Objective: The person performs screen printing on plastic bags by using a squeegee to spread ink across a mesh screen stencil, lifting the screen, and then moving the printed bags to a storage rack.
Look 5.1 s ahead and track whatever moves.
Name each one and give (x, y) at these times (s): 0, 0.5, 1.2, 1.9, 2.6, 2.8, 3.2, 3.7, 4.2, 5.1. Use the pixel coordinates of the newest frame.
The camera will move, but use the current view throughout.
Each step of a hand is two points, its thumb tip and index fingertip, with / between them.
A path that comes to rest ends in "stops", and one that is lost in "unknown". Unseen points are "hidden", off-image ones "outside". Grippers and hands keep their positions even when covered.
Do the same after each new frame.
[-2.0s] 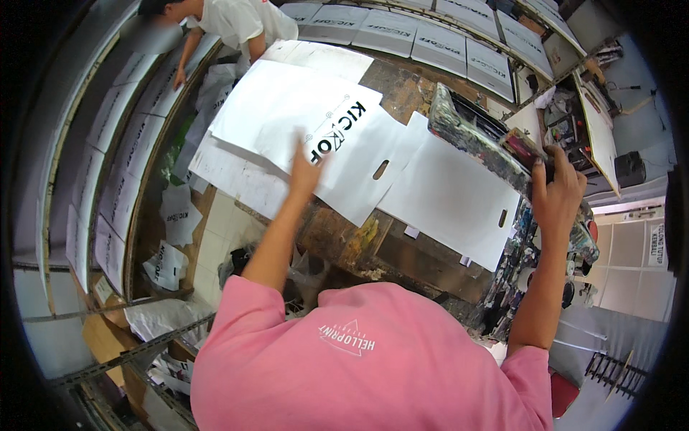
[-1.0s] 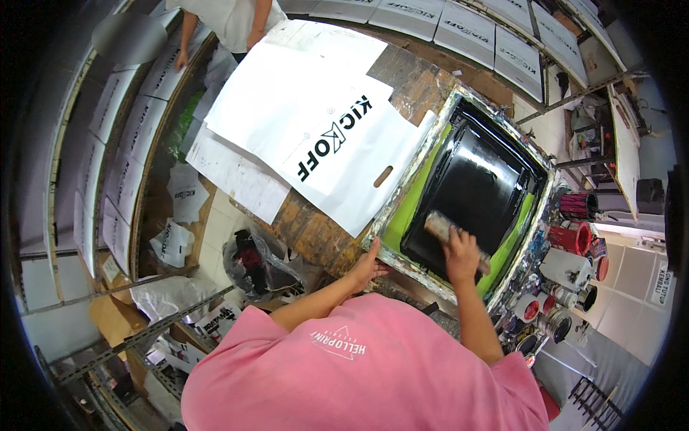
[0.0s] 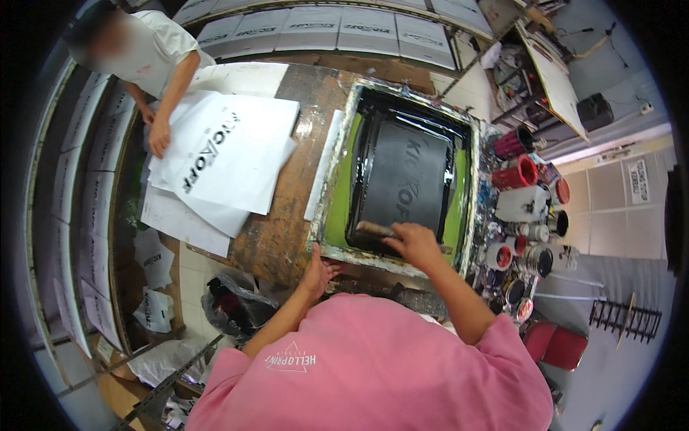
screen printing frame with green mesh: (401, 181) (421, 180) (419, 166) (425, 171) (422, 158) (416, 155) (413, 151) (433, 161) stops
wooden squeegee: (401, 237) (441, 205) (443, 162) (443, 159) (448, 148) (451, 148) (448, 146) (444, 143) stops
white plastic bag: (324, 167) (324, 167) (324, 167) (386, 215) (312, 196) (257, 194) (252, 203) stops
white plastic bag: hidden hidden hidden hidden (378, 218) (378, 218) (378, 218) (395, 208) (395, 206) (394, 199)
left hand: (312, 243)/(337, 247) (298, 235)/(343, 212) (351, 252)/(328, 215) (357, 226)/(341, 200) (236, 202)/(226, 183) (199, 197)/(186, 182) (226, 178)/(217, 167) (375, 236)/(374, 233) (376, 234)/(374, 230) (377, 230)/(386, 222)
right hand: (385, 242)/(394, 230) (421, 208)/(439, 191) (437, 165)/(458, 152) (443, 163)/(467, 161) (447, 152)/(466, 144) (449, 153)/(469, 141) (450, 153)/(470, 144) (442, 148)/(465, 145) stops

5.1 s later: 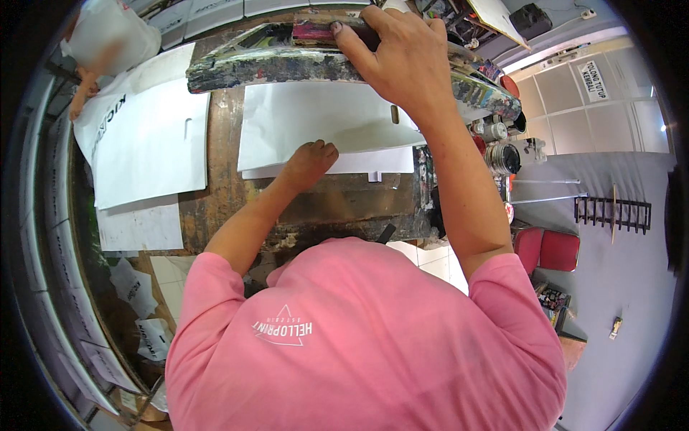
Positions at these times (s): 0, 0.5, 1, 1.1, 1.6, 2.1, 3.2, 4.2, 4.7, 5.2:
screen printing frame with green mesh: (339, 54) (331, 52) (331, 53) (334, 52) (330, 51) (333, 52) (332, 118) (338, 112) (363, 67) (352, 48)
wooden squeegee: (342, 30) (339, 28) (340, 28) (341, 28) (338, 27) (338, 29) (334, 124) (337, 137) (363, 65) (356, 31)
white plastic bag: (323, 124) (324, 126) (326, 128) (326, 128) (325, 129) (326, 130) (246, 123) (246, 123) (246, 123) (325, 138)
right hand: (340, 35)/(367, 28) (349, 27)/(377, 31) (348, 23)/(378, 30) (349, 24)/(379, 31) (346, 23)/(375, 28) (346, 24)/(374, 27) (318, 137)/(319, 116) (314, 147)/(323, 134) (338, 70)/(360, 60) (339, 25)/(365, 17)

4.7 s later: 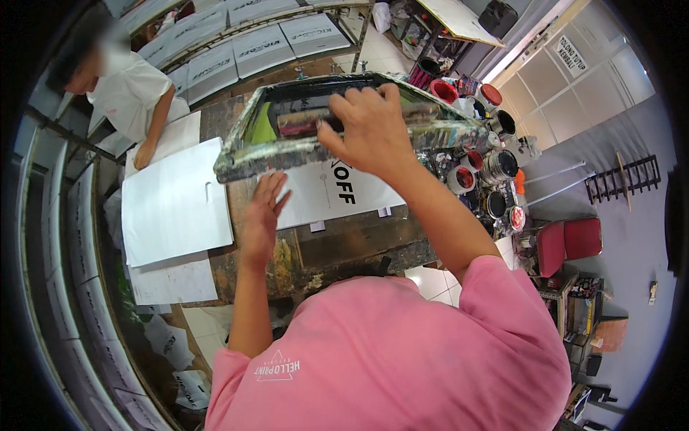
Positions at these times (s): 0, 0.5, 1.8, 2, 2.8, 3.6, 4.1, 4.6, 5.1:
screen printing frame with green mesh: (344, 121) (332, 107) (323, 107) (337, 102) (337, 163) (335, 162) (334, 160) (352, 139) (374, 132)
wooden squeegee: (344, 119) (332, 92) (327, 86) (323, 88) (353, 227) (325, 110) (335, 138) (358, 174) (346, 141)
white plastic bag: (328, 192) (332, 182) (196, 206) (198, 201) (198, 201) (198, 201) (198, 201) (198, 201) hidden
left hand: (259, 215)/(275, 187) (318, 230)/(284, 212) (168, 244)/(147, 247) (214, 221)/(207, 208) (258, 245)/(283, 248) (269, 252)/(306, 263) (266, 255)/(301, 255) (242, 233)/(263, 224) (312, 180)/(306, 124)
right hand: (325, 128)/(341, 115) (316, 91)/(336, 76) (321, 87)/(340, 75) (314, 87)/(334, 69) (338, 244)/(339, 229) (310, 119)/(316, 111) (319, 148)/(324, 137) (322, 189)/(335, 172) (304, 152)/(317, 135)

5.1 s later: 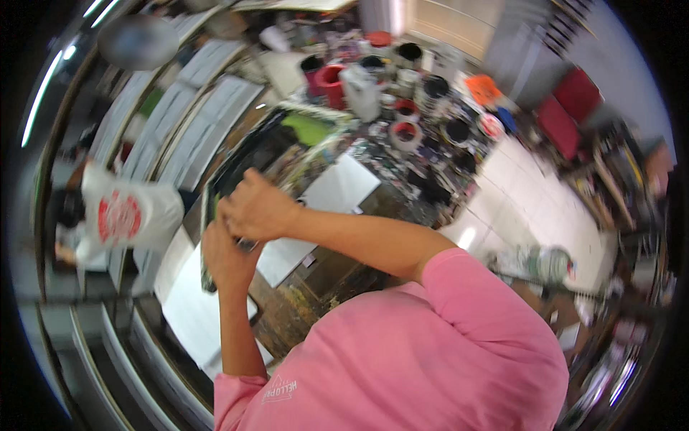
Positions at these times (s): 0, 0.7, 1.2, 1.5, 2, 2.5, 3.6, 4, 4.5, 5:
screen printing frame with green mesh: (274, 172) (275, 168) (257, 163) (247, 161) (243, 164) (245, 172) (255, 179) (283, 179) (252, 204) (247, 201)
wooden squeegee: (253, 199) (275, 186) (275, 186) (275, 186) (275, 186) (275, 186) (275, 186) (275, 186) (260, 202) (250, 194)
chair with red and yellow cushions: hidden (448, 348) (433, 350) (431, 350) (436, 351) (463, 329) (506, 274) (508, 247) (472, 257) (472, 257)
left hand: (258, 240)/(219, 211) (246, 233)/(215, 213) (225, 236)/(194, 217) (221, 240)/(188, 221) (219, 242)/(184, 223) (220, 247)/(187, 229) (225, 254)/(193, 235) (251, 250)/(220, 217) (271, 231)/(223, 199) (311, 267)/(280, 263)
right hand: (233, 229)/(234, 210) (484, 333)/(502, 323) (435, 334)/(448, 313) (437, 330)/(447, 316) (435, 328)/(445, 315) (463, 300)/(468, 285) (507, 239)/(517, 221) (485, 206)/(494, 199) (254, 214)/(254, 198) (239, 211)/(247, 193)

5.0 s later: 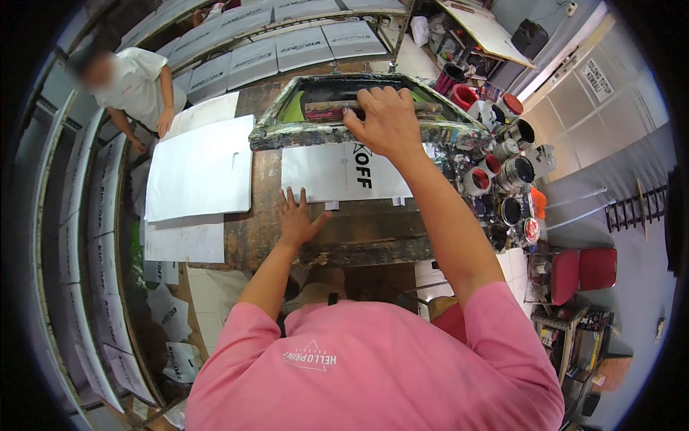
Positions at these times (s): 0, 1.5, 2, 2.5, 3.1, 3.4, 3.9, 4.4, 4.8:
screen printing frame with green mesh: (361, 113) (331, 88) (356, 119) (361, 152) (357, 153) (359, 150) (365, 134) (350, 94) (348, 88)
wooden squeegee: (368, 110) (358, 92) (366, 138) (366, 214) (353, 103) (355, 113) (371, 161) (354, 87) (351, 76)
white plastic bag: (347, 172) (248, 195) (191, 150) (191, 150) (191, 150) (191, 150) (191, 150) hidden hidden
white plastic bag: hidden (285, 158) (285, 158) (285, 158) (285, 158) (285, 158) (285, 158) (285, 158) (349, 170)
left hand: (328, 213)/(303, 188) (190, 210)/(178, 195) (249, 176)/(286, 168) (280, 212)/(310, 218) (281, 221)/(318, 233) (279, 223)/(314, 231) (241, 198)/(295, 186) (333, 210)/(304, 189) (335, 193)/(308, 173)
right hand: (347, 114)/(366, 108) (356, 96)/(370, 83) (350, 149)/(362, 115) (350, 223)/(354, 209) (337, 107)/(347, 104) (338, 119)/(347, 112) (347, 169)/(358, 154) (343, 92)/(357, 79) (340, 76)/(356, 66)

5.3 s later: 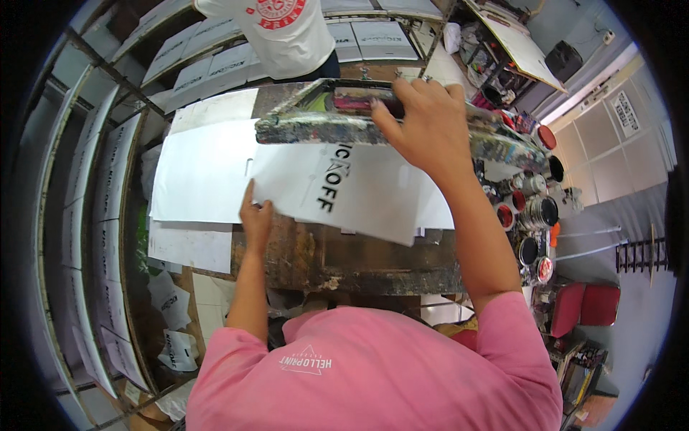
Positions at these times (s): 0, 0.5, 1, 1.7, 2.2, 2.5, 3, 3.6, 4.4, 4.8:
screen printing frame with green mesh: (388, 121) (376, 106) (388, 169) (380, 170) (384, 169) (395, 154) (382, 116) (390, 131) (384, 161) (383, 173)
wooden squeegee: (388, 105) (390, 93) (386, 229) (379, 117) (385, 183) (400, 185) (396, 109) (397, 119) (395, 207) (380, 230)
white plastic bag: (334, 189) (239, 181) (230, 168) (230, 168) (230, 168) (230, 168) (230, 168) hidden hidden hidden
white plastic bag: (435, 205) (435, 205) (435, 205) (435, 205) (435, 205) (435, 205) (435, 205) (346, 191) (237, 181) (237, 181)
left hand: (266, 202)/(253, 179) (210, 174)/(184, 159) (278, 225)/(314, 228) (291, 236)/(322, 248) (288, 236)/(321, 239) (257, 219)/(298, 201) (343, 238)/(314, 212) (276, 200)/(265, 182) (261, 225)/(302, 215) (286, 231)/(318, 239)
right hand: (381, 108)/(401, 98) (384, 100)/(405, 62) (364, 237)/(372, 222) (359, 121)/(369, 116) (365, 190)/(375, 179) (374, 192)/(388, 174) (386, 114)/(400, 101) (379, 119)/(401, 115) (373, 211)/(383, 184) (366, 241)/(365, 220)

